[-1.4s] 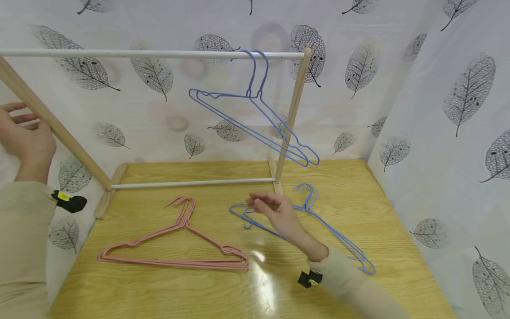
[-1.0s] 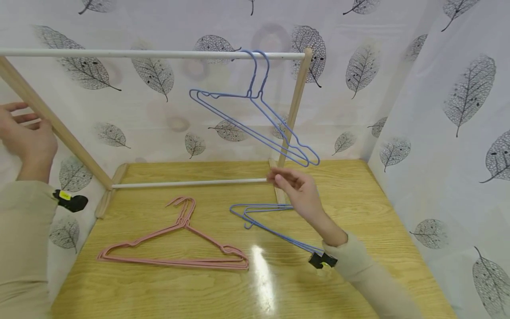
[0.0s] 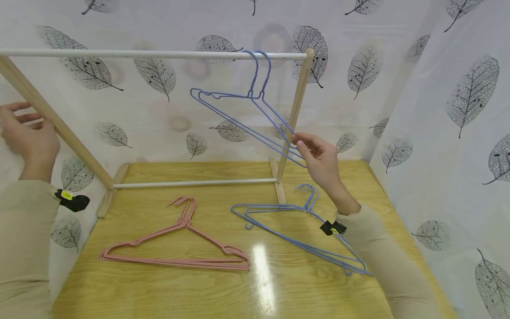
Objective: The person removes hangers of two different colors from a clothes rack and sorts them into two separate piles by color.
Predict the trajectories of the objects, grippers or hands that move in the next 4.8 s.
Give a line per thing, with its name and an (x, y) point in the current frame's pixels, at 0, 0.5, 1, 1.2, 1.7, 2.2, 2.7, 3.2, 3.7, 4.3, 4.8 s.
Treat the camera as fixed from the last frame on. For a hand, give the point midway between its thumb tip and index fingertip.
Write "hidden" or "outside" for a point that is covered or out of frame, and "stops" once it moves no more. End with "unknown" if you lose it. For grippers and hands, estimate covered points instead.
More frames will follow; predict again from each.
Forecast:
blue wire hanger: (249, 115) (250, 115) (251, 115) (254, 110) (261, 124) (259, 171) (254, 213) (284, 223) (300, 225) stops
right hand: (296, 140) (283, 145) (283, 143) (288, 141) (300, 157) (302, 198) (297, 227) (322, 237) (338, 244) (345, 237) (347, 209)

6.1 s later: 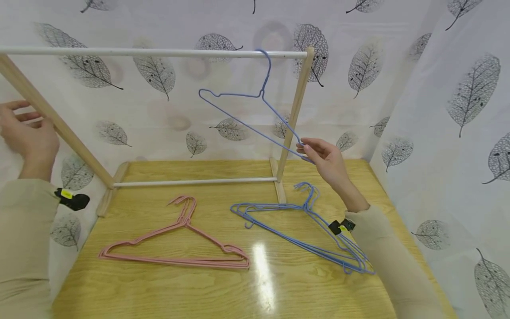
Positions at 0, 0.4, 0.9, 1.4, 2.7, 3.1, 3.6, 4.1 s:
blue wire hanger: (260, 113) (260, 113) (260, 114) (269, 110) (302, 191) (299, 215) (300, 224) (300, 225)
right hand: (303, 144) (293, 140) (292, 139) (303, 138) (336, 214) (329, 236) (329, 243) (332, 241)

